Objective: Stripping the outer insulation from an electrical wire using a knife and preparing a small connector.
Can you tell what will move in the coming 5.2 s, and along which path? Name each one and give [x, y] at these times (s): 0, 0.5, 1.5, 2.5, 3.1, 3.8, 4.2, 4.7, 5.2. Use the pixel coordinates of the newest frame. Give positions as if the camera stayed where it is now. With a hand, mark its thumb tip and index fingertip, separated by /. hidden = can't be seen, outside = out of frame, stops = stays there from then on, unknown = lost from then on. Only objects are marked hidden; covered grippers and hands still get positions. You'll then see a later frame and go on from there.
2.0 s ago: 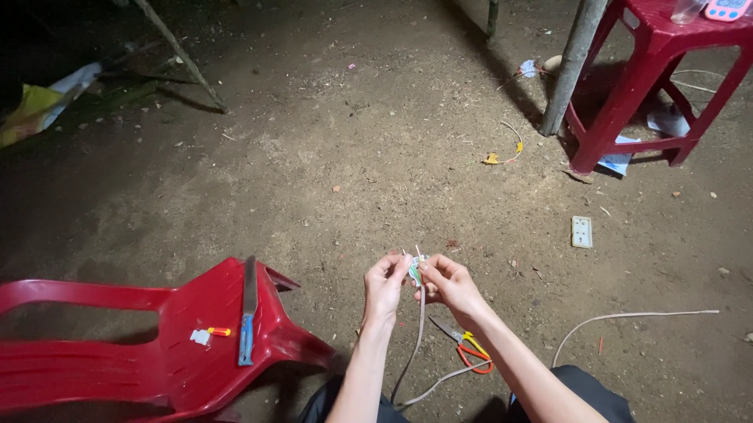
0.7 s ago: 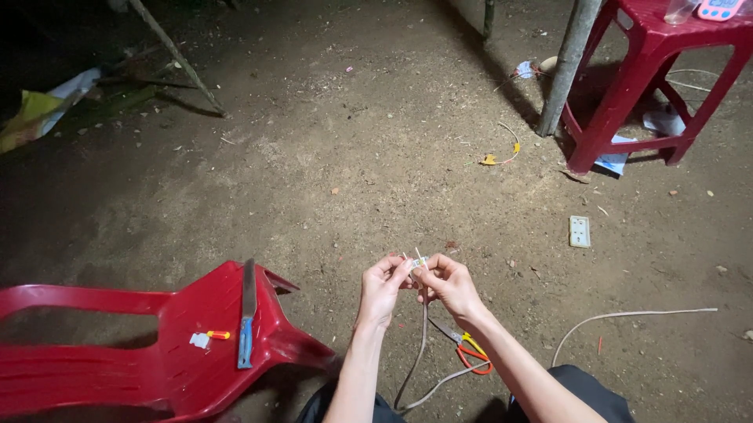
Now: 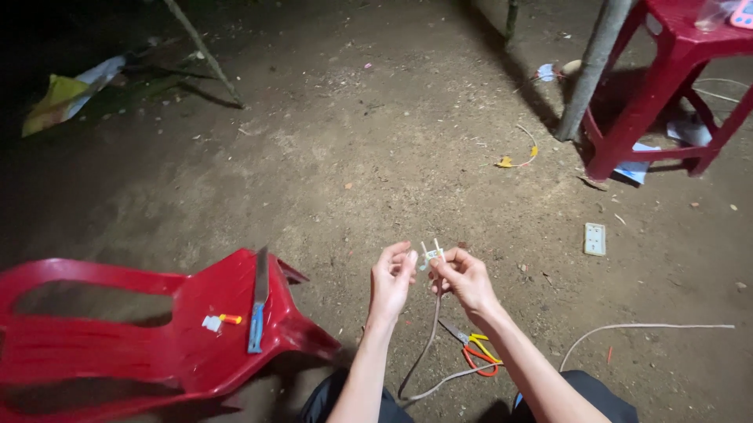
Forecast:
two-pin plug body with grey cord: [433, 256] [444, 259] [437, 264] [466, 248] [447, 250] [436, 258] [437, 263] [433, 265] [429, 258]
white plastic plug cover: [212, 323] [212, 323] [208, 334] [421, 251] [422, 253] [431, 261] [433, 264] [431, 265] [429, 258]
left hand: [415, 254]/[409, 245] [229, 323]/[225, 318] [213, 333]/[199, 330] [411, 248]/[427, 240] [415, 254]/[416, 251] [427, 263]/[423, 255] [431, 264]/[429, 254] [426, 266]/[425, 258] [424, 263]/[421, 253]
right hand: [432, 260]/[435, 263] [441, 264]/[445, 265] [439, 272]/[440, 275] [464, 252]/[467, 254] [446, 254]/[448, 254] [439, 259]/[437, 254] [441, 266]/[434, 256] [441, 270]/[434, 256] [435, 267]/[429, 252]

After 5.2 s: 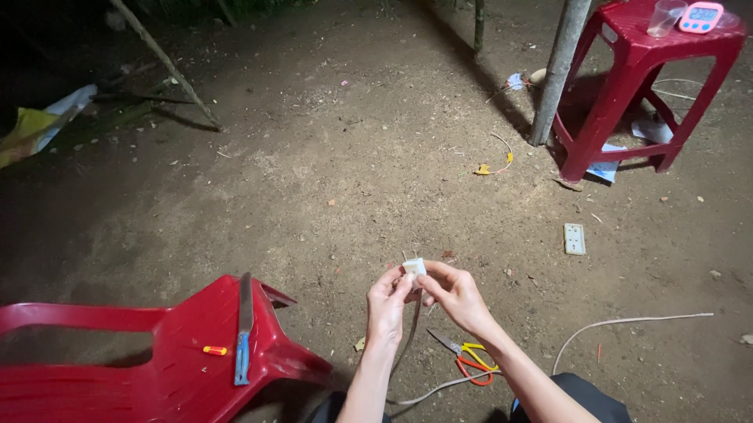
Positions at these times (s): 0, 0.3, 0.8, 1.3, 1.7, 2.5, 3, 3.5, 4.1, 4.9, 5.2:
two-pin plug body with grey cord: [414, 269] [417, 264] [422, 265] [425, 270] [427, 268] [430, 277] [429, 280] [426, 273] [409, 286] stops
white plastic plug cover: [414, 269] [417, 266] [422, 268] [425, 273] [427, 272] [430, 279] [429, 284] [426, 276] [409, 286] stops
left hand: [410, 275]/[406, 265] [417, 280]/[409, 259] [422, 279]/[414, 260] [424, 284]/[418, 265] [424, 284]/[419, 263] [427, 299]/[423, 256] [423, 301]/[428, 277] [413, 288]/[409, 258] [406, 275]/[408, 272] [404, 267]/[414, 276] [402, 267]/[410, 276]
right hand: [421, 278]/[414, 263] [425, 279]/[418, 261] [427, 278]/[420, 252] [433, 281]/[426, 265] [430, 280]/[424, 260] [428, 287]/[429, 277] [423, 297]/[415, 272] [431, 289]/[418, 269] [411, 291]/[407, 307] [418, 281]/[416, 295] [414, 286]/[410, 298]

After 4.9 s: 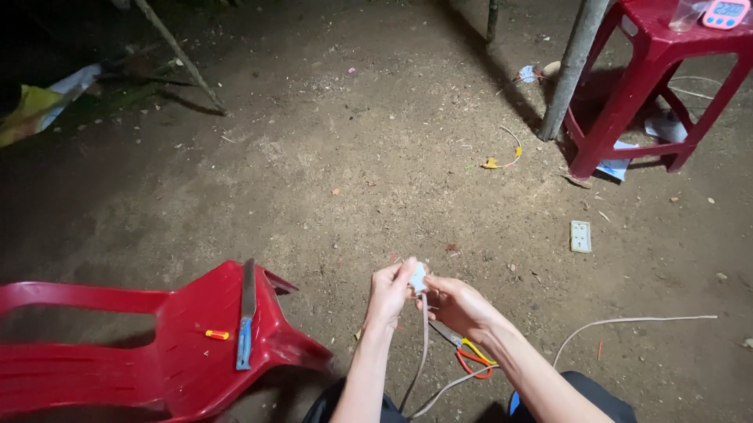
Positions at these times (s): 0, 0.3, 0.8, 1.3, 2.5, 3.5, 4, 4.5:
two-pin plug body with grey cord: [416, 277] [415, 277] [419, 266] [430, 280] [436, 274] [430, 268] [444, 271] [439, 275]
white plastic plug cover: [416, 277] [415, 277] [419, 266] [432, 283] [438, 277] [430, 269] [444, 271] [439, 275]
left hand: [412, 259]/[421, 269] [410, 259]/[417, 268] [430, 265]/[437, 274] [444, 285]/[435, 262] [428, 292]/[436, 270] [433, 283]/[440, 275] [448, 273]/[455, 287] [446, 279]/[446, 277]
right hand: [426, 274]/[424, 287] [422, 278]/[417, 290] [422, 277]/[414, 288] [433, 287]/[420, 271] [437, 285]/[430, 272] [442, 272]/[431, 255] [452, 257]/[443, 259] [448, 261]/[438, 258]

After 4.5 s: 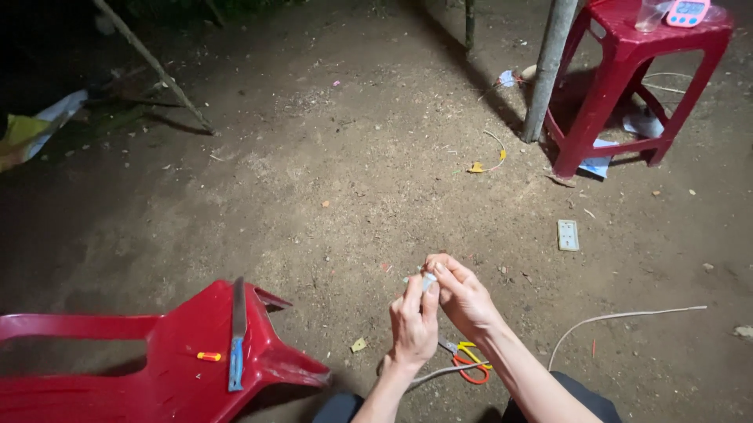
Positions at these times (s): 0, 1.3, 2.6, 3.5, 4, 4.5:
two-pin plug body with grey cord: [428, 282] [421, 281] [428, 283] [421, 290] [407, 275] [412, 282]
white plastic plug cover: [428, 282] [421, 282] [428, 284] [421, 290] [407, 275] [412, 283]
left hand: [435, 286]/[435, 283] [437, 285]/[429, 288] [433, 292]/[427, 281] [416, 282]/[431, 287] [397, 268]/[414, 275] [402, 274]/[414, 281]
right hand: [437, 268]/[427, 266] [436, 274]/[436, 274] [434, 290]/[422, 274] [429, 275]/[413, 271] [410, 278]/[413, 269] [407, 299]/[416, 270]

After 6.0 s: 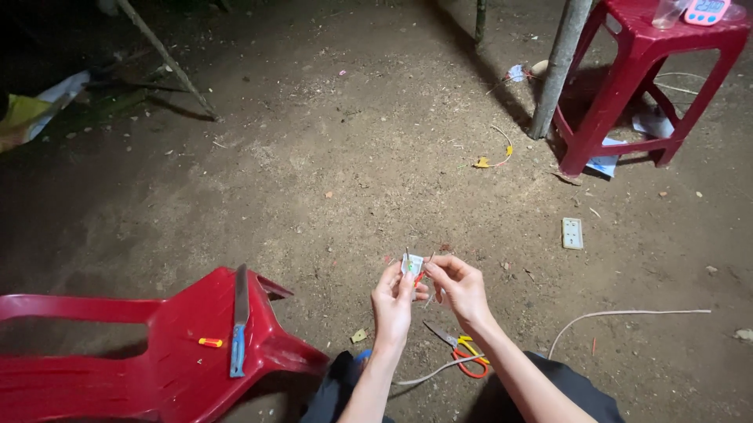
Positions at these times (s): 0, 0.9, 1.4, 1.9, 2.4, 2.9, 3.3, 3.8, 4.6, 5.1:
left hand: [410, 276]/[409, 262] [422, 282]/[424, 273] [423, 284]/[424, 277] [420, 283]/[419, 278] [422, 284]/[423, 280] [414, 279]/[417, 279] [420, 284]/[419, 269] [423, 288]/[430, 279] [415, 288]/[424, 268] [414, 279]/[411, 261]
right hand: [430, 270]/[425, 266] [432, 267]/[429, 246] [433, 264]/[425, 261] [438, 265]/[424, 257] [432, 267]/[427, 262] [423, 275]/[417, 263] [425, 277]/[426, 273] [428, 277]/[430, 276] [426, 279]/[422, 268] [429, 273]/[426, 264]

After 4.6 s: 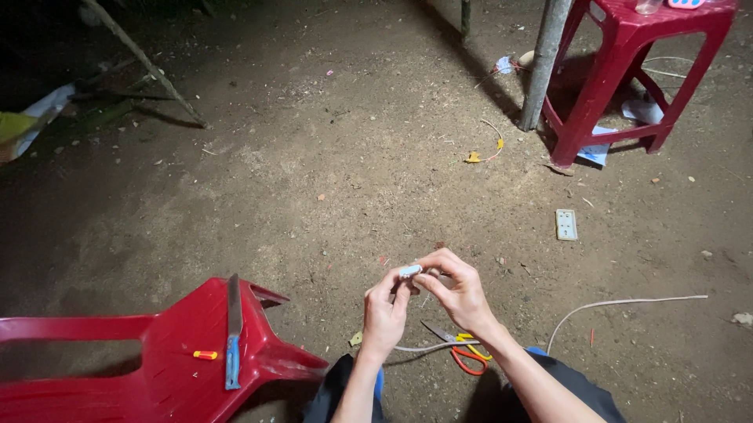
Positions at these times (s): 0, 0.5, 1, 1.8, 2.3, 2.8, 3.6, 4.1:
two-pin plug body with grey cord: [409, 271] [412, 265] [410, 271] [410, 268] [416, 275] [415, 278] [402, 285] [404, 288]
left hand: [408, 289]/[415, 268] [407, 279]/[403, 261] [407, 280]/[404, 264] [407, 280]/[393, 255] [414, 291]/[391, 273] [416, 294]/[404, 277] [396, 280]/[398, 269] [401, 285]/[383, 262]
right hand: [418, 279]/[414, 268] [422, 273]/[418, 264] [418, 278]/[414, 263] [417, 278]/[417, 246] [424, 283]/[420, 261] [426, 285]/[421, 266] [413, 284]/[406, 275] [415, 278]/[411, 284]

